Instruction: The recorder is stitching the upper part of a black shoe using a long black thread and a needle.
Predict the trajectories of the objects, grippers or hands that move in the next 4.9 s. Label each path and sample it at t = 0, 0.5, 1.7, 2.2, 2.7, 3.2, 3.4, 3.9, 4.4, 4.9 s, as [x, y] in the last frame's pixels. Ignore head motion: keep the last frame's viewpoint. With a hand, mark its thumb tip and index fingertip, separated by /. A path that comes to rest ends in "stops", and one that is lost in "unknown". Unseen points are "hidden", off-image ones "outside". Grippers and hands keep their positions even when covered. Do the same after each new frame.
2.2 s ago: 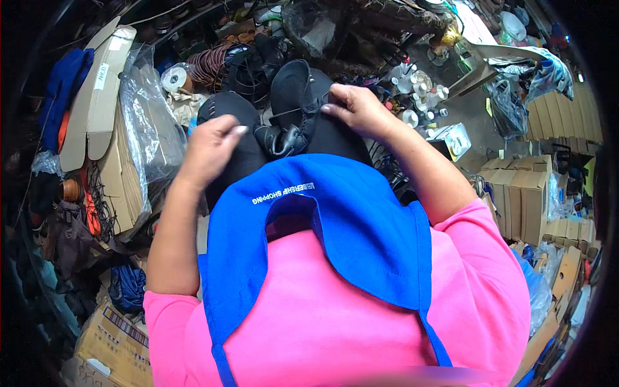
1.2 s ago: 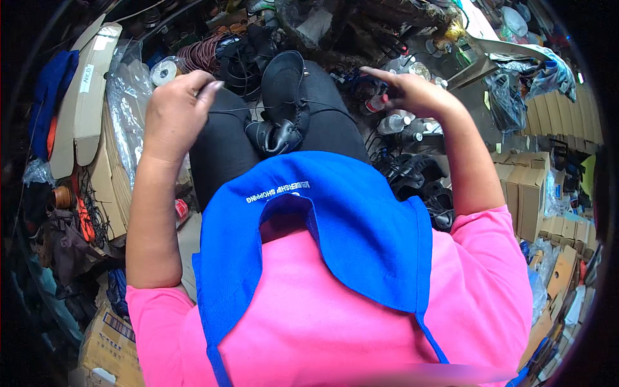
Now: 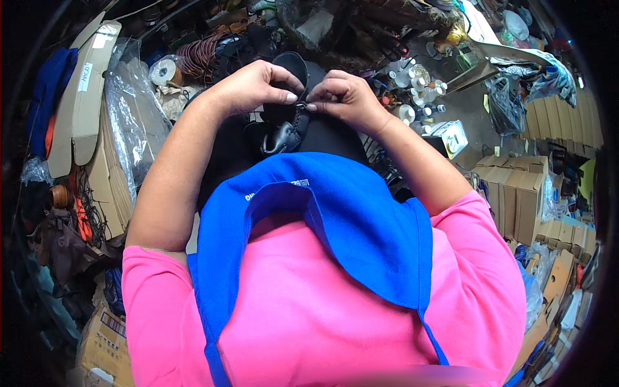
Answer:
long black thread with needles: [304, 104] [298, 103] [262, 94] [272, 101] [305, 98] [305, 98] [305, 98] [303, 103] [322, 93] [319, 101]
left hand: [294, 102]/[299, 94] [286, 111]/[300, 97] [180, 68]/[205, 68] [165, 106]/[169, 109] [292, 154]/[274, 130] [278, 141]/[274, 106] [285, 143]/[278, 121] [282, 101]/[280, 84] [302, 86]/[302, 68] [295, 89]/[306, 78]
right hand: [311, 108]/[311, 99] [317, 109]/[311, 106] [367, 48]/[347, 53] [377, 103]/[373, 104] [299, 84]/[297, 55] [314, 79]/[333, 71] [314, 81]/[330, 73] [307, 97]/[320, 81] [343, 110]/[347, 107] [335, 101]/[324, 94]

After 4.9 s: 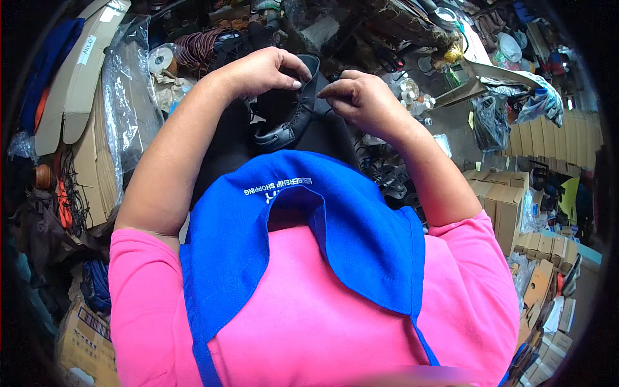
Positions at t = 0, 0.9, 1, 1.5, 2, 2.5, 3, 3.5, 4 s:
long black thread with needles: [319, 103] [315, 101] [311, 99] [294, 98] [294, 101] [297, 100] [299, 99] [297, 101] [306, 98]
left hand: [296, 89]/[307, 79] [291, 96]/[309, 81] [290, 97]/[308, 81] [255, 106]/[273, 94] [266, 106]/[277, 98] [273, 105]/[282, 99] [276, 106]/[285, 94] [285, 102]/[287, 95] [278, 102]/[281, 96]
right hand: [335, 104]/[324, 96] [327, 101]/[316, 96] [320, 101]/[311, 96] [322, 121]/[308, 103] [328, 103]/[310, 97] [323, 102]/[309, 98] [320, 107]/[311, 95] [306, 102]/[310, 98] [318, 107]/[321, 104]

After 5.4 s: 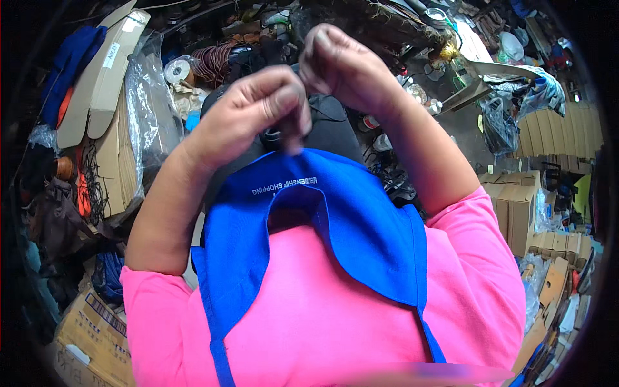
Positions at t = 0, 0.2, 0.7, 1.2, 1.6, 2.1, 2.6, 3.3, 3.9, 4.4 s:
black leather shoe upper: [282, 134] [282, 134] [282, 134] [300, 106] [299, 106] [299, 108] [294, 111] [298, 106] stops
long black thread with needles: [319, 113] [297, 100] [287, 103] [318, 97] [313, 103] [309, 103] [306, 99] [287, 94] [295, 100] [316, 105]
left hand: [285, 99]/[288, 107] [170, 123]/[169, 114] [65, 153]/[58, 145] [303, 95]/[306, 78] [305, 100]/[306, 92] [299, 107]/[311, 98] [300, 90]/[308, 71] [227, 67]/[234, 68] [230, 54]/[230, 74] [276, 81]/[276, 59]
right hand: [322, 45]/[309, 59] [377, 106]/[374, 98] [458, 144]/[454, 138] [334, 92]/[329, 86] [326, 102]/[321, 97] [331, 119]/[321, 111] [318, 102]/[315, 97] [349, 70]/[348, 78] [392, 87]/[394, 114] [342, 104]/[344, 96]

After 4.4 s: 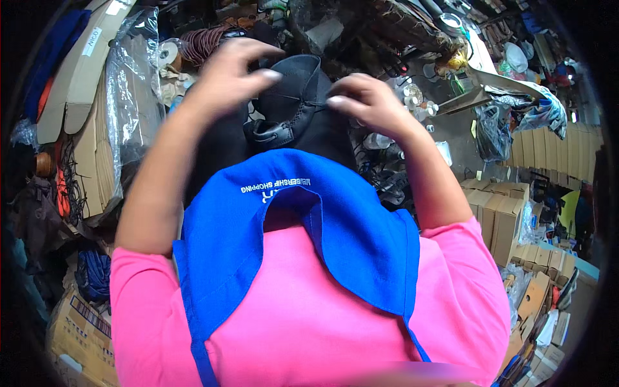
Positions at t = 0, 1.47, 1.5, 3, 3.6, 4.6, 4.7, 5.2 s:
long black thread with needles: [309, 103] [315, 93] [314, 93] [293, 99] [302, 98] stops
left hand: [268, 74]/[270, 49] [302, 90]/[317, 84] [303, 90]/[318, 83] [267, 108]/[277, 97] [275, 98]/[287, 92] [287, 98]/[297, 93] [287, 100]/[298, 92] [295, 103]/[296, 95]
right hand: [339, 104]/[341, 95] [337, 102]/[324, 92] [335, 103]/[323, 93] [330, 119]/[313, 103] [340, 99]/[316, 94] [330, 102]/[315, 94] [329, 103]/[315, 94] [317, 103]/[313, 92]

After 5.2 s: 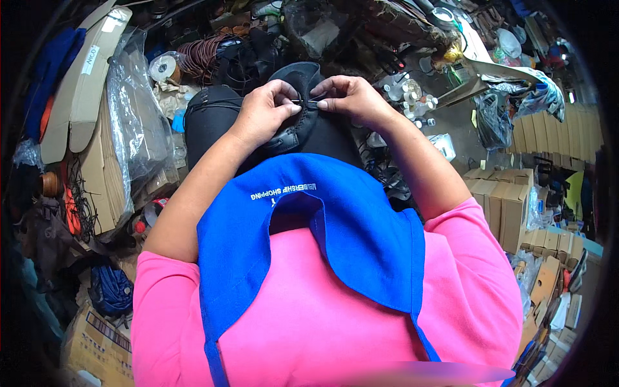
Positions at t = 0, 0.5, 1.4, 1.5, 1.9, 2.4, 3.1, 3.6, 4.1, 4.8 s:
long black thread with needles: [307, 102] [312, 99] [302, 97] [300, 100] [277, 104] [271, 97] [321, 95] [318, 99] [310, 104] [304, 107]
left hand: [296, 108]/[296, 100] [279, 108]/[278, 102] [288, 105]/[284, 100] [278, 108]/[277, 103] [228, 78]/[228, 80] [86, 134]/[84, 127] [294, 99]/[305, 69] [304, 100]/[301, 93] [301, 105]/[312, 97] [290, 105]/[286, 87]
right hand: [318, 107]/[313, 96] [330, 99]/[331, 96] [329, 102]/[327, 97] [331, 105]/[327, 100] [353, 51]/[349, 55] [415, 116]/[414, 107] [340, 97]/[335, 88] [327, 99]/[324, 91] [328, 113]/[319, 106] [312, 101]/[316, 96]

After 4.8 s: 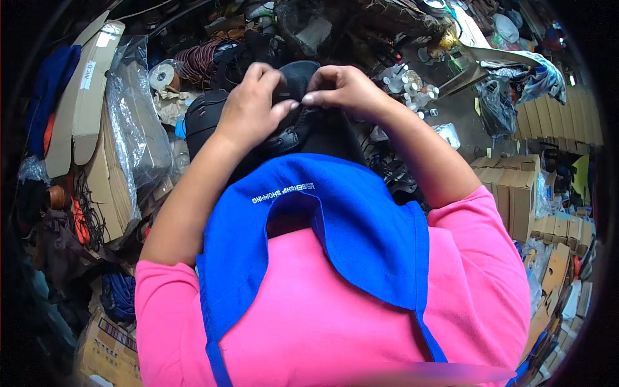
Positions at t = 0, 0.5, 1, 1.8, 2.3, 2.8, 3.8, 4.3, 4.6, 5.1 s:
long black thread with needles: [301, 105] [269, 95] [276, 99] [226, 112] [317, 113] [320, 103] [320, 102] [306, 104] [301, 100] [297, 99]
left hand: [287, 105]/[282, 86] [176, 76]/[192, 75] [163, 84]/[177, 95] [294, 147]/[291, 127] [307, 98]/[308, 78] [308, 97]/[306, 81] [303, 104]/[317, 83] [273, 85]/[289, 66] [276, 121]/[287, 106] [279, 111]/[284, 102]
right hand: [309, 99]/[313, 94] [358, 55]/[345, 64] [371, 73]/[364, 94] [306, 95]/[322, 85] [320, 114]/[336, 112] [338, 109]/[329, 101] [334, 100]/[321, 96] [327, 108]/[319, 99] [331, 123]/[314, 106] [337, 122]/[315, 104]

